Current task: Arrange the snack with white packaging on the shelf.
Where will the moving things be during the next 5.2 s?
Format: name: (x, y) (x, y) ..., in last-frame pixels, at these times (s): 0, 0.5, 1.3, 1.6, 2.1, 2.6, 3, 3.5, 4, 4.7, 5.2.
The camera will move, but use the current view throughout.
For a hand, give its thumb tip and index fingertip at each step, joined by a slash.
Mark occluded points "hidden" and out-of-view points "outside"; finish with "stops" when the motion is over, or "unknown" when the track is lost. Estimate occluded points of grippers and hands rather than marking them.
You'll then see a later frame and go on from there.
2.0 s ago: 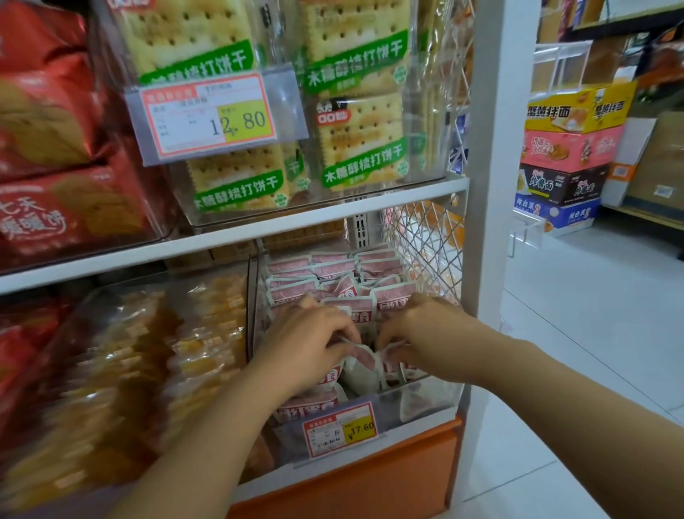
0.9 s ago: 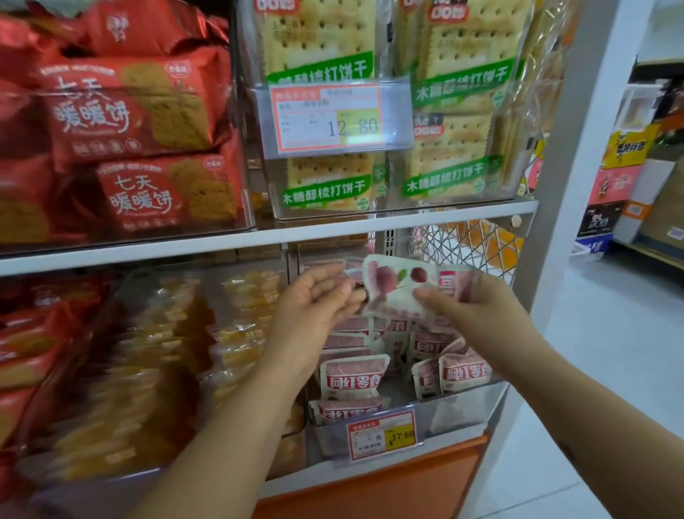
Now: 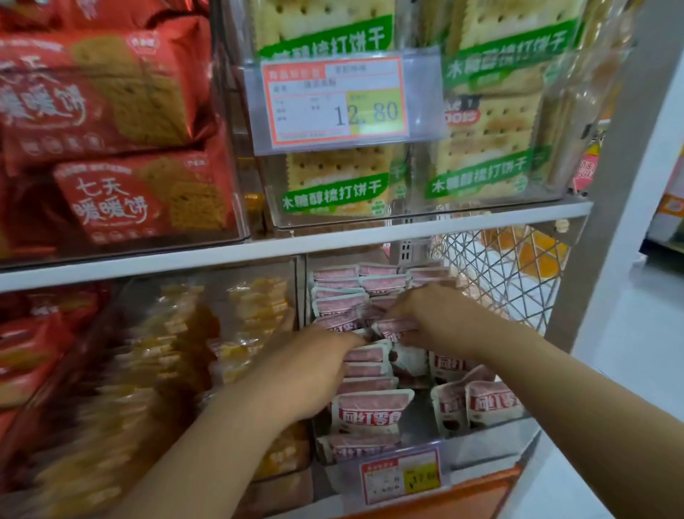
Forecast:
white and pink snack packet: (400, 340) (416, 364) hidden hidden hidden hidden hidden hidden hidden hidden hidden
white and pink snack packet: (370, 413) (370, 413) (370, 413) (370, 413) (370, 413) (370, 413) (378, 419) (403, 401) (424, 399) (420, 413) (422, 412)
left hand: (346, 348)/(373, 326) (353, 358)/(363, 365) (380, 368)/(384, 360) (381, 366)/(384, 358) (366, 349)/(346, 356) (368, 349)/(379, 347) (389, 442)/(368, 399) (405, 355)/(389, 374) (439, 359)/(424, 361) (366, 386)/(354, 367) (361, 411)/(350, 392)
right hand: (397, 333)/(374, 315) (416, 346)/(413, 361) (414, 359)/(419, 366) (414, 343)/(413, 354) (410, 325)/(389, 327) (409, 380)/(411, 360) (408, 349)/(427, 356) (436, 378)/(421, 380) (428, 415)/(405, 358) (421, 390)/(406, 363) (422, 391)/(402, 363)

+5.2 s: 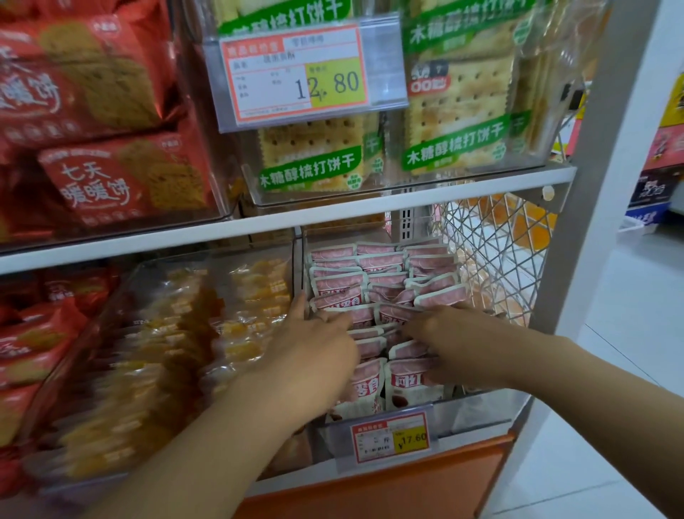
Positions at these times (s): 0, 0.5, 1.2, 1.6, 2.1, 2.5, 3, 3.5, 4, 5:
white and pink snack packet: (414, 382) (420, 389) (436, 399) (436, 399) hidden hidden hidden hidden hidden hidden
white and pink snack packet: hidden hidden hidden hidden (482, 354) (489, 352) (386, 278) (357, 329) hidden hidden
left hand: (354, 382)/(344, 364) (359, 389)/(361, 375) (390, 366)/(399, 353) (361, 363)/(368, 364) (477, 352)/(482, 341) (481, 333)/(470, 351) (362, 260)/(351, 264) (349, 323)/(347, 336) (347, 332)/(364, 324) (482, 320)/(475, 332)
right hand: (413, 362)/(395, 336) (417, 371)/(431, 376) (473, 354)/(452, 355) (524, 326)/(506, 345) (553, 355)/(513, 335) (521, 356)/(505, 356) (511, 347)/(493, 348) (473, 324)/(450, 320) (476, 353)/(446, 355) (510, 368)/(485, 369)

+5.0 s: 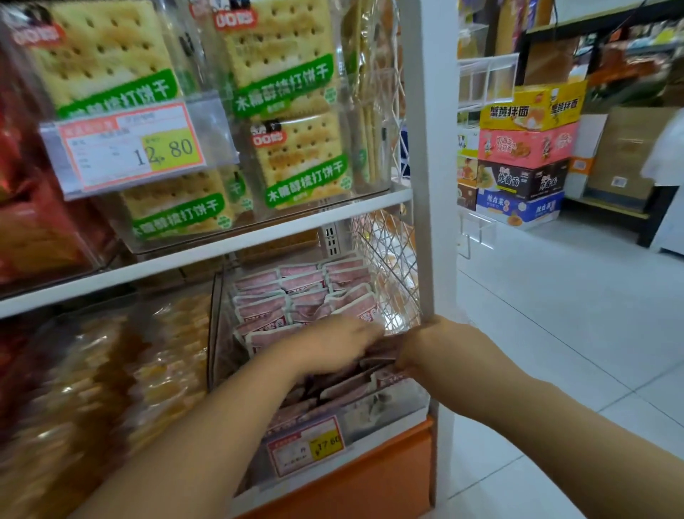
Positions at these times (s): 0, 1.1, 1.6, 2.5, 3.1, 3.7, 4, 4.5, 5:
left hand: (381, 322)/(384, 333) (380, 330)/(368, 322) (335, 281)/(348, 269) (360, 290)/(361, 296) (302, 323)/(312, 306) (296, 346)/(293, 321) (266, 338)/(281, 332) (271, 353)/(278, 347) (326, 334)/(320, 313)
right hand: (406, 360)/(388, 365) (412, 350)/(398, 335) (412, 340)/(397, 340) (413, 341)/(396, 341) (377, 321)/(357, 316) (320, 323)/(320, 310) (343, 317)/(338, 320) (325, 312)/(306, 314) (331, 325)/(361, 328)

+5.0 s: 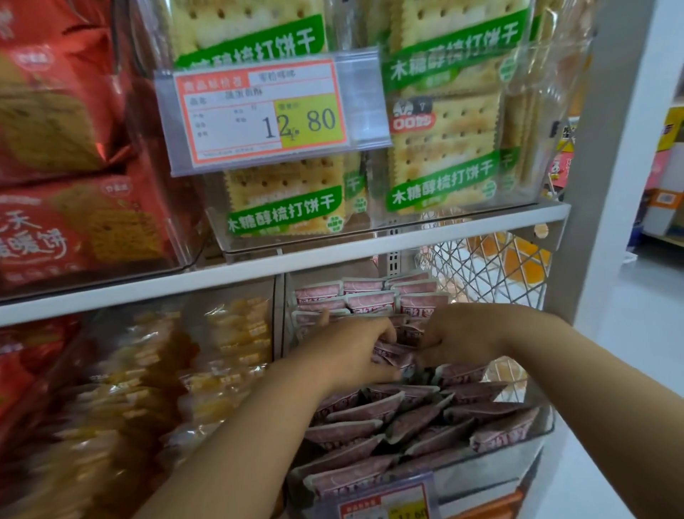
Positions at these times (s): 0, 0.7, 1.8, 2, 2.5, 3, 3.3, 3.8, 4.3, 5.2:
white and pink snack packet: (393, 360) (396, 356) (393, 352) (399, 369) (401, 371) (388, 378) (385, 389) (400, 393) (400, 393) hidden
left hand: (404, 367)/(396, 340) (399, 361)/(379, 344) (402, 348)/(393, 324) (399, 383)/(387, 368) (343, 383)/(361, 366) (335, 397)/(340, 389) (318, 393)/(328, 395) (320, 368)/(337, 355) (296, 363)/(311, 370) (360, 475)/(336, 416)
right hand: (410, 357)/(448, 366) (433, 327)/(425, 331) (422, 317)/(414, 330) (411, 392)/(421, 408) (424, 337)/(419, 351) (382, 359)/(372, 358) (398, 354)/(396, 364) (413, 351)/(410, 365) (418, 352)/(407, 353) (334, 353)/(338, 343)

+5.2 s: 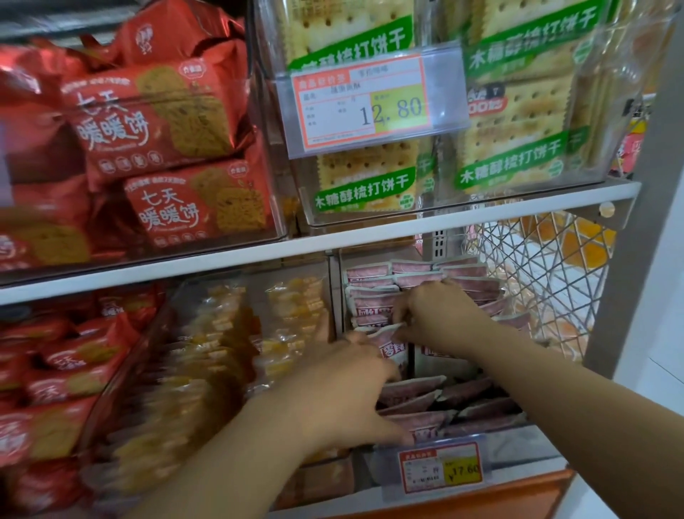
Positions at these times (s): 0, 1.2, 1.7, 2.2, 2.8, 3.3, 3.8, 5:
white and pink snack packet: (389, 345) (408, 397) (382, 403) hidden hidden hidden hidden hidden
white and pink snack packet: hidden hidden hidden hidden (392, 415) (400, 422) (403, 379) (407, 415)
white and pink snack packet: hidden hidden hidden (494, 410) (460, 410) (471, 414) (492, 436) (466, 427)
left hand: (417, 429)/(391, 381) (393, 369)/(383, 362) (392, 367)/(385, 375) (477, 427)/(466, 350) (423, 403)/(424, 358) (410, 411)/(392, 401) (389, 304)/(395, 311) (406, 383)/(405, 389)
right hand: (387, 328)/(390, 319) (428, 371)/(448, 379) (387, 417)/(395, 418) (491, 418)/(477, 411) (463, 386)/(471, 363) (468, 380)/(461, 371) (418, 361)/(413, 354) (473, 427)/(461, 432)

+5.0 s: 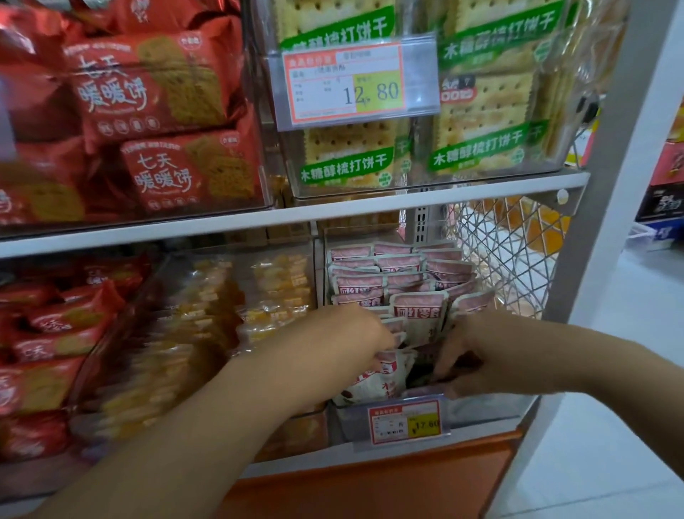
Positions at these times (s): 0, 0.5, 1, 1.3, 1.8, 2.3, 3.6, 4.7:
white and pink snack packet: (378, 377) (388, 383) (392, 389) hidden hidden hidden hidden hidden
white and pink snack packet: (430, 387) (439, 375) (447, 383) (438, 388) hidden hidden hidden hidden
left hand: (379, 349)/(378, 355) (382, 367)/(391, 371) (393, 381)/(384, 383) (420, 345)/(420, 323) (404, 307)/(398, 273) (420, 311)/(425, 290) (431, 343)/(406, 337) (450, 342)/(415, 298)
right hand: (435, 386)/(425, 392) (458, 348)/(459, 357) (472, 353)/(482, 377) (455, 372)/(445, 392) (439, 308)/(411, 303) (429, 326)/(418, 321) (486, 313)/(476, 327) (473, 328)/(461, 280)

